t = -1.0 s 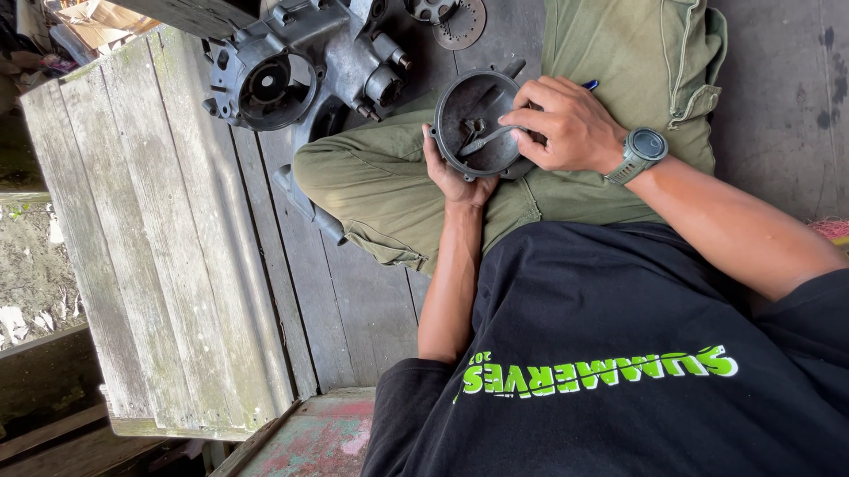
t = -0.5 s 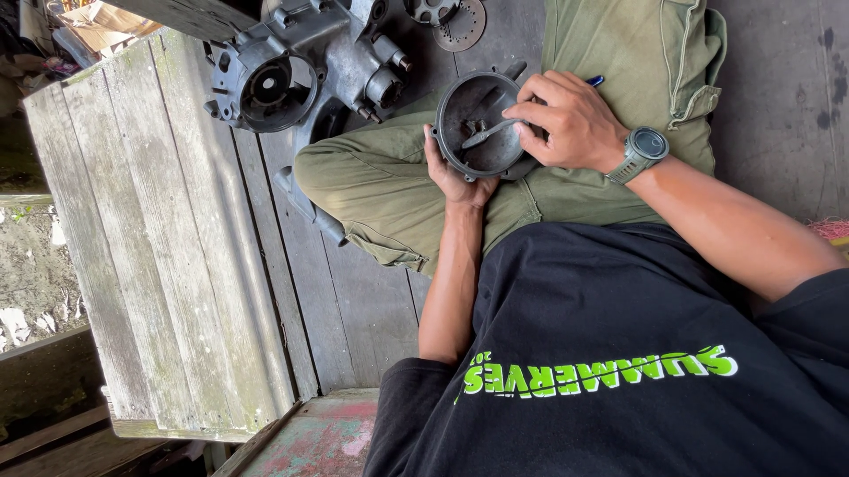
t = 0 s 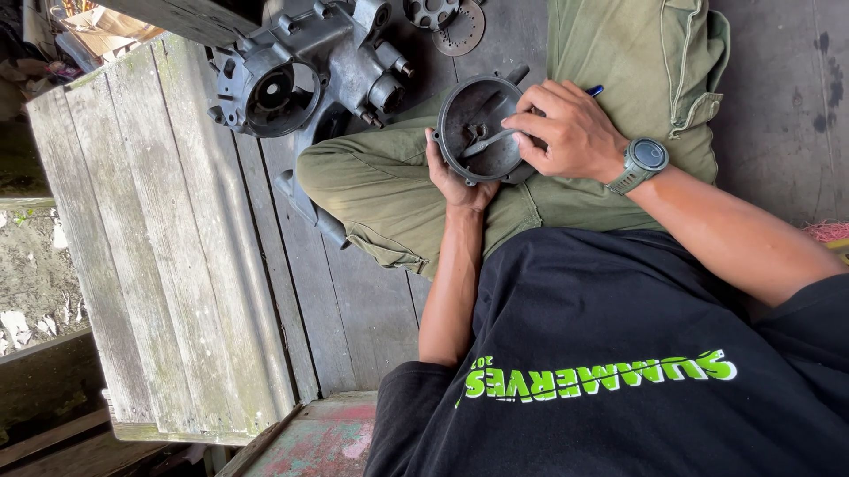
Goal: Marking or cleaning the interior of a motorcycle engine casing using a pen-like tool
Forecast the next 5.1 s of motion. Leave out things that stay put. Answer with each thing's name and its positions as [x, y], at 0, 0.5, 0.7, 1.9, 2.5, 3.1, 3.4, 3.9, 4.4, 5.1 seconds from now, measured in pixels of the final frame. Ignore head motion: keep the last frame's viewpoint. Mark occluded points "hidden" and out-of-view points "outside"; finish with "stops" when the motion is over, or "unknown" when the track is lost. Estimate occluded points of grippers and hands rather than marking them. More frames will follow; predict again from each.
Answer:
thin pen-like tool with blue end: [504, 134] [503, 131] [503, 135] [507, 120] [503, 129] [502, 129] [506, 124] [505, 132] [509, 119] [509, 118]

